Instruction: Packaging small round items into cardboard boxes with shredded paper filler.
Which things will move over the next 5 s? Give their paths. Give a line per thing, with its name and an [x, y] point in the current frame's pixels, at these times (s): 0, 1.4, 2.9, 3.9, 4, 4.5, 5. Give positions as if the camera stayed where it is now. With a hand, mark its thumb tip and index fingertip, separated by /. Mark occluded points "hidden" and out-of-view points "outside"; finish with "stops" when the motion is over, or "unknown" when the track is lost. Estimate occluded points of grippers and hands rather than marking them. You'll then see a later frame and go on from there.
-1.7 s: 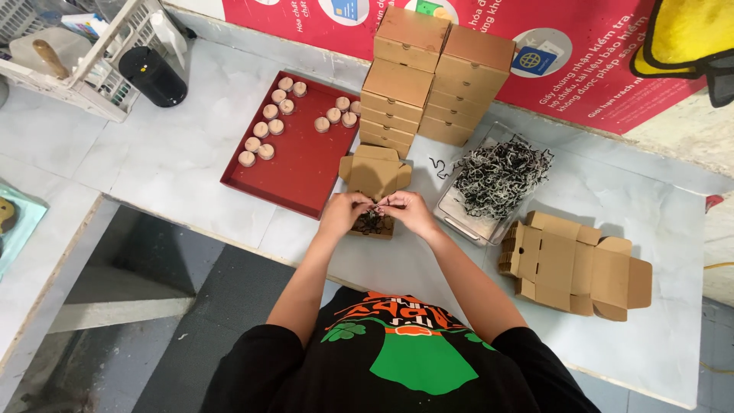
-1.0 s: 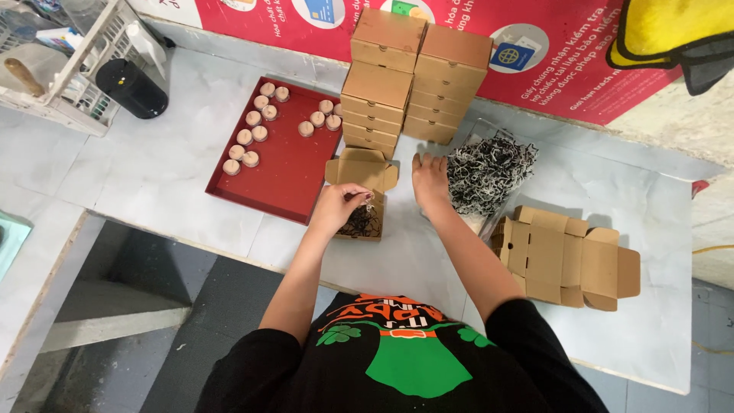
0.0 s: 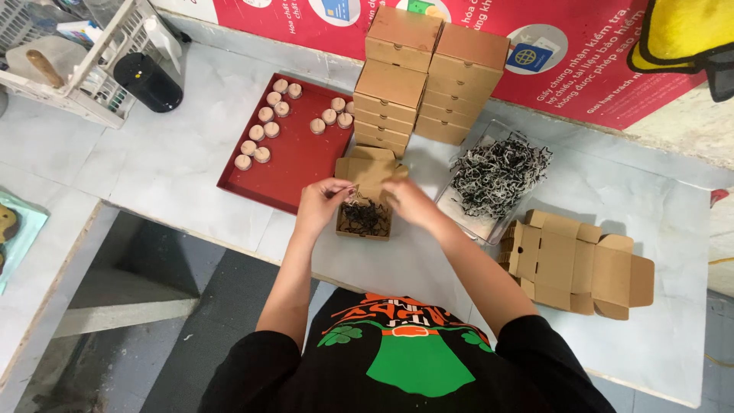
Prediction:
small clear plastic bag: hidden hidden [466, 185] [332, 197] [309, 194] [240, 166] [173, 118]
round pink tealight candle: [262, 155] [262, 155] [262, 155] [262, 155] [262, 155] [252, 149] [242, 144]
pile of black and white shredded paper: [499, 173] [502, 155] [503, 153] [511, 163] stops
left hand: [348, 190]/[351, 185] [378, 237]/[379, 223] [460, 180]/[449, 179] [323, 184]/[321, 175] [303, 183]/[302, 175] [221, 151]/[215, 147] [172, 120]/[173, 119]
right hand: [387, 203]/[373, 189] [460, 195]/[458, 189] [480, 201]/[484, 182] [343, 188]/[340, 181] [326, 187]/[325, 181] [275, 182]/[271, 180] [243, 158]/[246, 136]

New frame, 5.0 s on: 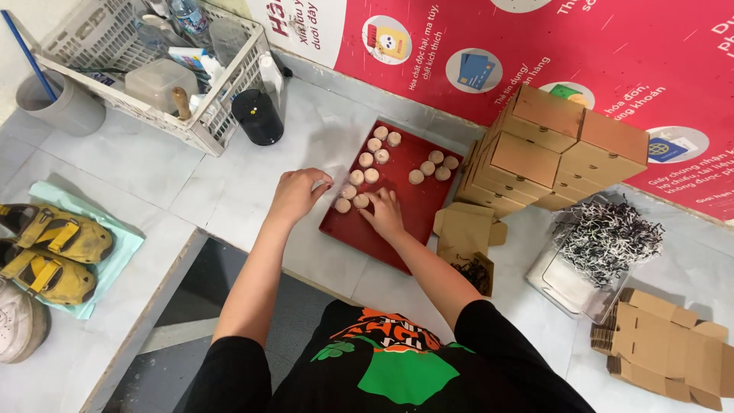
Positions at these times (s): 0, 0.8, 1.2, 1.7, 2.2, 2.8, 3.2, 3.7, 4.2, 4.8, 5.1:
brown cardboard box: [466, 252] [466, 252] [466, 252] [466, 252] [466, 252] [479, 268] [561, 288] [585, 269] [561, 261] [550, 263] [555, 264]
small clear plastic bag: [329, 184] [486, 248] [530, 257] [531, 266] [496, 271] [481, 283] [559, 307] [584, 290] [562, 275] hidden hidden
round pink tealight candle: [361, 201] [496, 226] [543, 248] [526, 272] [497, 274] [482, 287] [560, 313] [586, 297] [559, 277] hidden hidden
tuft of dark and white shredded paper: [473, 274] [473, 274] [473, 274] [473, 274] [473, 274] [472, 292] [551, 315] [573, 296] [556, 278] hidden hidden
left hand: [329, 186]/[328, 184] [465, 241]/[473, 238] [518, 255]/[522, 251] [527, 258]/[524, 250] [475, 270]/[473, 267] [465, 282]/[451, 270] [537, 300]/[521, 276] [564, 323]/[579, 250] [543, 294]/[536, 227] [539, 278]/[532, 223] [540, 280]/[538, 225]
right hand: [359, 214]/[365, 193] [509, 238]/[512, 214] [547, 260]/[539, 243] [550, 269]/[541, 262] [525, 285]/[521, 280] [500, 296]/[511, 281] [587, 320]/[609, 295] [653, 295]/[631, 275] [636, 283]/[622, 264] [606, 291]/[606, 265] [587, 290]/[611, 263]

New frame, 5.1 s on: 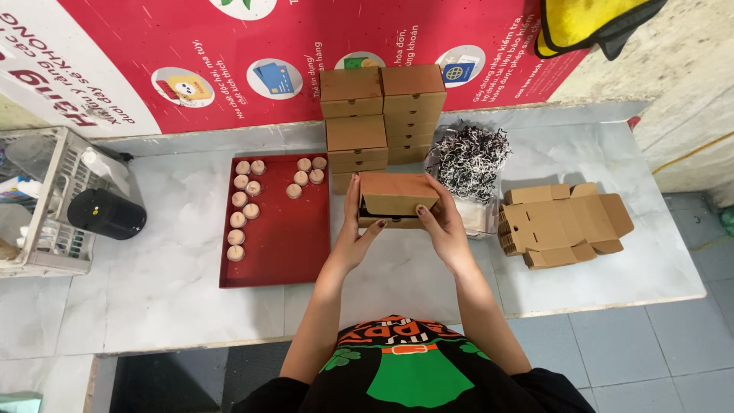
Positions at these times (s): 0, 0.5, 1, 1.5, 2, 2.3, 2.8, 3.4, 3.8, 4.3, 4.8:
brown cardboard box: [397, 201] [388, 197] [354, 128] [350, 116] stops
brown cardboard box: [564, 224] [564, 224] [564, 224] [564, 224] [575, 219] [576, 216] [578, 214] [443, 184] [409, 218] [404, 221] [410, 220]
clear plastic container: [468, 206] [468, 206] [468, 206] [468, 206] [477, 190] [481, 185] stops
left hand: [385, 221]/[356, 177] [365, 207]/[354, 175] [337, 142]/[316, 121] [332, 129]/[307, 112] [440, 217]/[423, 196] [443, 207]/[436, 194] [436, 200]/[422, 185] [404, 213]/[415, 213] [377, 249]/[363, 219] [386, 251]/[372, 202] [391, 250]/[388, 215]
right hand: [420, 209]/[427, 177] [416, 212]/[413, 192] [370, 154]/[379, 115] [368, 143]/[379, 104] [508, 223]/[526, 216] [511, 223]/[515, 224] [547, 217]/[546, 218] [429, 248]/[434, 244] [410, 268]/[411, 263] [412, 245]/[406, 218] [403, 229]/[392, 204]

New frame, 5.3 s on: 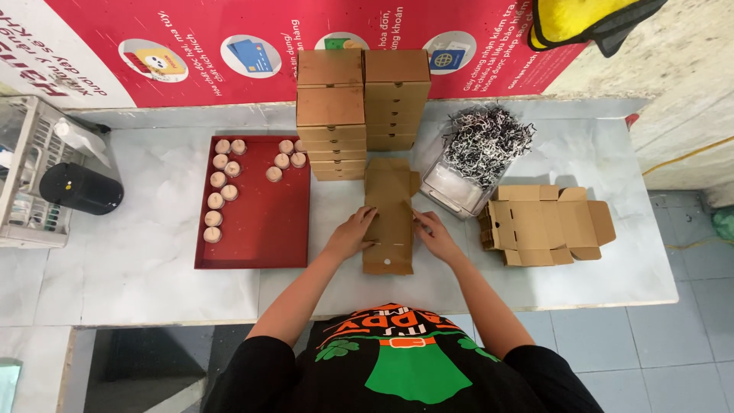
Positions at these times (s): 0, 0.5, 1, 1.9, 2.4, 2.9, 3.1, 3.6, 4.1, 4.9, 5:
brown cardboard box: [389, 216] [393, 216] [392, 210] [393, 197] [397, 188] [403, 182] stops
clear plastic container: [463, 181] [463, 181] [463, 181] [463, 181] [469, 176] [491, 163] [491, 165] stops
pile of black and white shredded paper: [486, 143] [486, 143] [486, 143] [486, 143] [486, 143] [486, 143] [505, 142] stops
left hand: [373, 245]/[375, 209] [361, 275]/[380, 207] [376, 261]/[383, 210] [382, 240]/[373, 234] [391, 228]/[379, 215] [462, 185]/[461, 161] [482, 174]/[491, 160] [465, 170]/[467, 158] [465, 163]/[465, 148] [467, 164]/[468, 157] [470, 167]/[472, 160]
right hand: [418, 228]/[416, 208] [408, 251]/[413, 207] [404, 252]/[418, 202] [432, 215]/[434, 203] [477, 190]/[476, 181] [470, 191]/[468, 184] [476, 203]/[472, 198] [503, 160]/[508, 144] [502, 156]/[505, 140] [510, 165]/[508, 149] [507, 171]/[498, 155]

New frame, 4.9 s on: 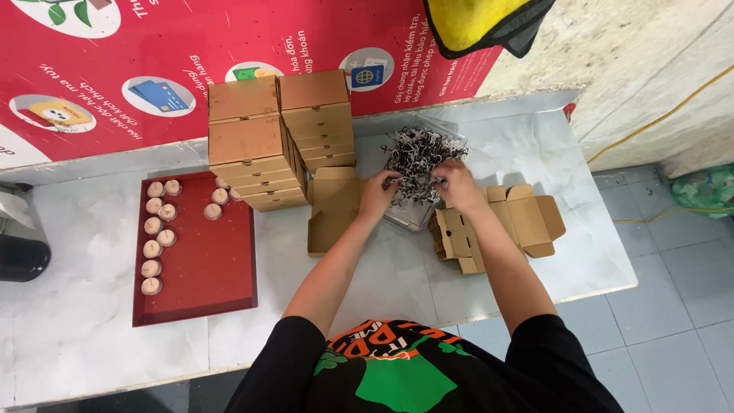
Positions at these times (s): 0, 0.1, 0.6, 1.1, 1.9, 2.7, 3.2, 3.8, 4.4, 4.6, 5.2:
pile of black and white shredded paper: [422, 164] [423, 163] [415, 170] [416, 170] [415, 169] [415, 171] [412, 184] stops
tuft of white shredded paper: hidden hidden hidden hidden hidden [462, 134] [431, 146] [397, 159] [355, 177] [317, 186] [333, 247]
left hand: [398, 182]/[400, 175] [402, 185]/[404, 178] [408, 189]/[407, 184] [411, 195]/[415, 184] [425, 210]/[422, 200] [421, 195]/[409, 187] [439, 166]/[423, 127] [393, 158]/[402, 157] [353, 171]/[360, 165] [320, 178]/[327, 173] [348, 228]/[347, 214]
right hand: [438, 179]/[433, 164] [436, 185]/[424, 171] [425, 183]/[428, 159] [426, 197]/[418, 191] [424, 193]/[426, 178] [468, 136]/[463, 130] [442, 149]/[438, 141] [416, 177]/[412, 172] [389, 177]/[387, 177] [415, 171]/[414, 169] [451, 167]/[446, 163]

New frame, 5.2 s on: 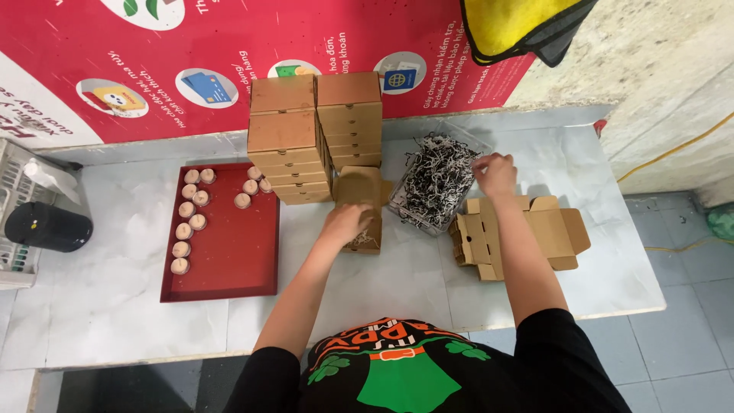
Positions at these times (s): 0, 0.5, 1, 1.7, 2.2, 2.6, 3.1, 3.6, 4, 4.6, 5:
tuft of white shredded paper: hidden [465, 163] [469, 150] [452, 154] [427, 159] [415, 165] [354, 188] [355, 226] [353, 225] stops
left hand: [372, 221]/[372, 208] [448, 199]/[456, 174] [444, 190]/[441, 181] [429, 157]/[431, 150] [425, 161]/[429, 154] [397, 161]/[402, 149] [344, 186]/[352, 178] [348, 230]/[351, 214] [402, 208]/[404, 191] [445, 191]/[446, 169] [438, 209]/[442, 183]
right hand: [477, 169]/[473, 166] [463, 163]/[464, 157] [489, 147]/[484, 140] [480, 153]/[478, 149] [434, 177]/[434, 141] [454, 175]/[451, 166] [455, 175]/[455, 143] [470, 160]/[477, 143] [435, 206]/[435, 199] [450, 204]/[443, 202] [437, 166]/[442, 151]

